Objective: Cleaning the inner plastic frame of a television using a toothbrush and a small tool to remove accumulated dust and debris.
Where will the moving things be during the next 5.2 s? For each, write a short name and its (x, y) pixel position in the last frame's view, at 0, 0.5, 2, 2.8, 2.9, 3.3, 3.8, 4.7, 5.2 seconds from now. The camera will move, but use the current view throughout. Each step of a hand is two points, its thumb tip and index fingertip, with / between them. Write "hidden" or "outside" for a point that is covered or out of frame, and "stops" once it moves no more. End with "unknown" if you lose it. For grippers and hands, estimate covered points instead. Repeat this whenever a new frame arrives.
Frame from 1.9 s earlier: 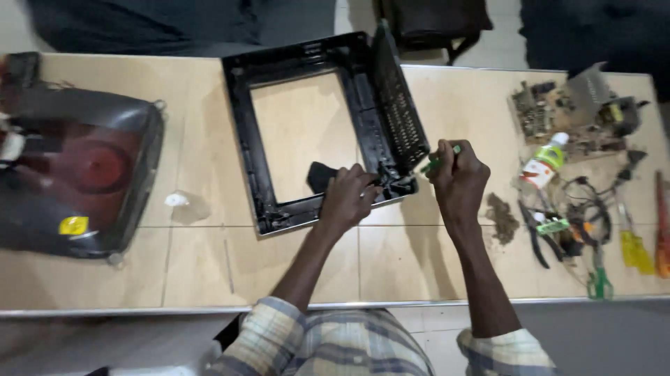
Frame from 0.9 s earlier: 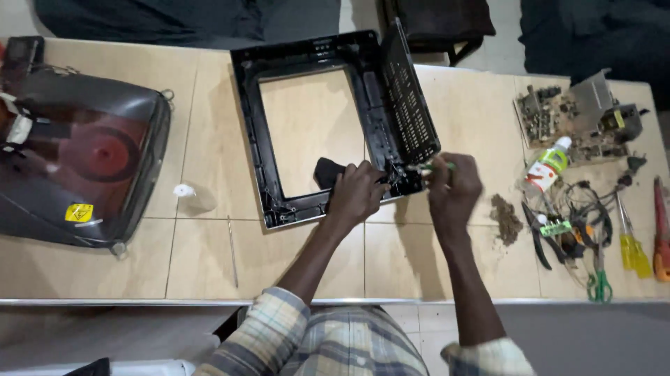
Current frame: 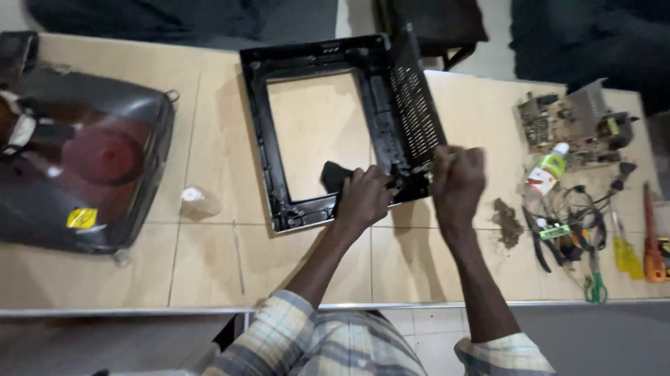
green and white toothbrush: (430, 165) (449, 160) (471, 213) (470, 189) (469, 189) (466, 183) (463, 174) (465, 184) (462, 156)
left hand: (394, 193)/(393, 183) (394, 188)/(390, 180) (394, 195)/(391, 181) (434, 200)/(417, 168) stops
right hand: (451, 147)/(451, 154) (473, 141)/(473, 144) (484, 238)/(482, 239) (475, 205)/(469, 189) (474, 207)/(468, 191) (467, 203)/(462, 187) (467, 198)/(464, 182) (467, 205)/(461, 193) (467, 174)/(463, 162)

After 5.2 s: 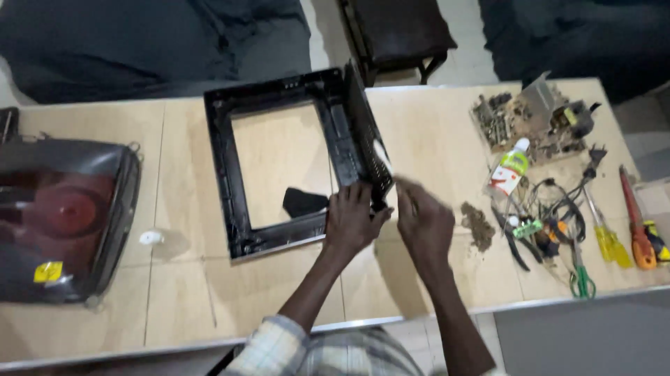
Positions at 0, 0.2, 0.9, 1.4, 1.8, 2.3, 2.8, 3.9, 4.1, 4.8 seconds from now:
green and white toothbrush: (393, 174) (382, 156) (401, 183) (400, 181) (388, 121) (452, 238) (411, 224) (410, 207) (394, 194) (395, 177)
right hand: (401, 190)/(395, 180) (391, 172)/(384, 160) (407, 199)/(404, 189) (404, 194)/(400, 184) (394, 135)/(390, 130) (466, 251)/(457, 236) (424, 216)/(417, 219) (420, 219)/(413, 205) (401, 207)/(393, 195) (403, 194)/(402, 183)

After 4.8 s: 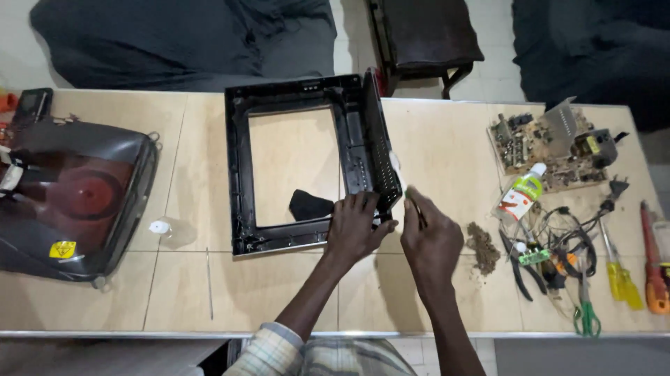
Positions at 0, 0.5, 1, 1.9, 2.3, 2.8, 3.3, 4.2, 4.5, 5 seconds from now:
black plastic TV frame: (304, 166) (304, 167) (301, 167) (307, 166) (306, 168) (307, 163) (304, 172) (340, 196) (348, 190) (344, 191)
green and white toothbrush: (404, 187) (392, 211) (410, 209) (404, 168) (405, 181) (443, 269) (479, 264) (405, 233) (356, 270) (433, 235)
left hand: (392, 228)/(378, 199) (389, 226)/(376, 201) (392, 226)/(377, 197) (395, 226)/(380, 198) (396, 222)/(379, 194) (397, 223)/(379, 197) (318, 224)/(302, 202) (245, 194)/(219, 187) (254, 158)/(234, 143) (256, 170)/(235, 154)
right hand: (410, 205)/(410, 194) (400, 215)/(398, 207) (422, 221)/(411, 200) (412, 185)/(407, 168) (413, 198)/(409, 179) (453, 285)/(442, 267) (476, 281)/(466, 295) (393, 244)/(402, 262) (343, 280)/(347, 293) (449, 247)/(437, 234)

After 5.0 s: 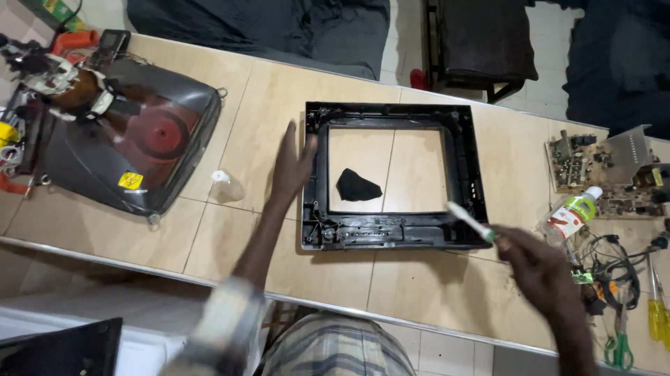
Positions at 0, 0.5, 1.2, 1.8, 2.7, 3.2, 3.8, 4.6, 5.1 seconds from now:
green and white toothbrush: (483, 230) (389, 213) (369, 214) (383, 216) (352, 207) (354, 208) (348, 219) (313, 265) (309, 258)
left hand: (314, 140)/(293, 122) (322, 192)/(302, 156) (319, 191)/(304, 154) (318, 188)/(305, 153) (308, 189)/(300, 157) (308, 189)/(301, 157) (306, 189)/(300, 158) (309, 185)/(302, 161) (306, 183)/(302, 159)
right hand: (499, 244)/(486, 230) (402, 211)/(397, 211) (386, 218)/(376, 215) (389, 210)/(389, 212) (362, 208)/(356, 208) (365, 207)/(356, 209) (363, 212)/(354, 213) (335, 307)/(316, 262) (325, 306)/(311, 256)

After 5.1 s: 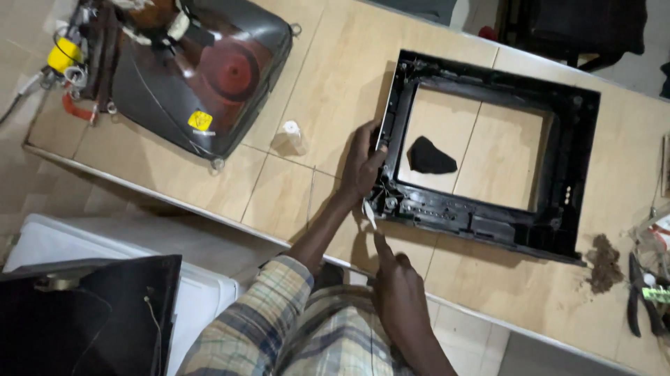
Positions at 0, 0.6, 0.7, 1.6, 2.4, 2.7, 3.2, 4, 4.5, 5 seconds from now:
green and white toothbrush: (376, 230) (385, 253) (411, 234) (430, 144) (420, 101) (419, 91) (438, 112) (406, 126) (423, 160) (465, 86)
left hand: (384, 148)/(380, 121) (383, 143)/(380, 121) (383, 142)/(381, 120) (379, 140)/(384, 123) (380, 139)/(383, 122) (380, 137)/(386, 120) (382, 138)/(385, 117) (382, 140)/(385, 115) (383, 139)/(386, 111) (409, 144)/(386, 107)
right hand: (387, 281)/(378, 228) (400, 283)/(385, 249) (432, 274)/(418, 233) (444, 139)/(438, 138) (427, 96)/(424, 91) (430, 80)/(426, 76) (439, 131)/(439, 128) (406, 153)/(407, 140) (442, 169)/(426, 157) (486, 91)/(476, 77)

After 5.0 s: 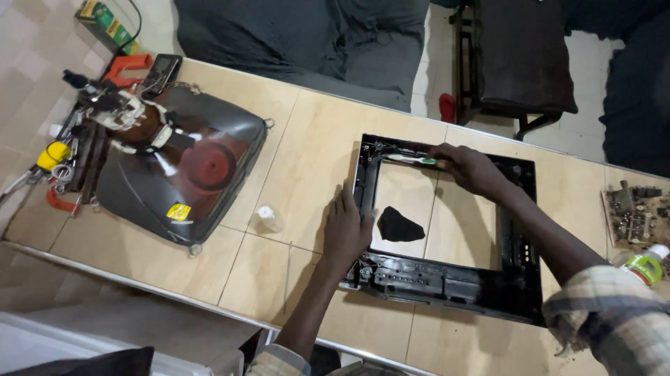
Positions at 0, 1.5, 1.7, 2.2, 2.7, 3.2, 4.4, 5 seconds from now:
green and white toothbrush: (419, 160) (549, 247) (474, 250) (396, 262) (390, 252) (472, 237) (546, 262) (534, 275)
left hand: (374, 215)/(351, 182) (358, 212)/(341, 186) (357, 234)/(346, 208) (356, 237)/(350, 210) (356, 234)/(351, 209) (352, 236)/(348, 209) (404, 251)/(391, 203) (405, 251)/(391, 202)
right hand: (437, 164)/(428, 152) (576, 250)/(568, 249) (502, 259)/(478, 249) (416, 267)/(424, 284) (400, 261)/(406, 282) (505, 240)/(500, 253) (567, 255)/(546, 256) (566, 262)/(541, 259)

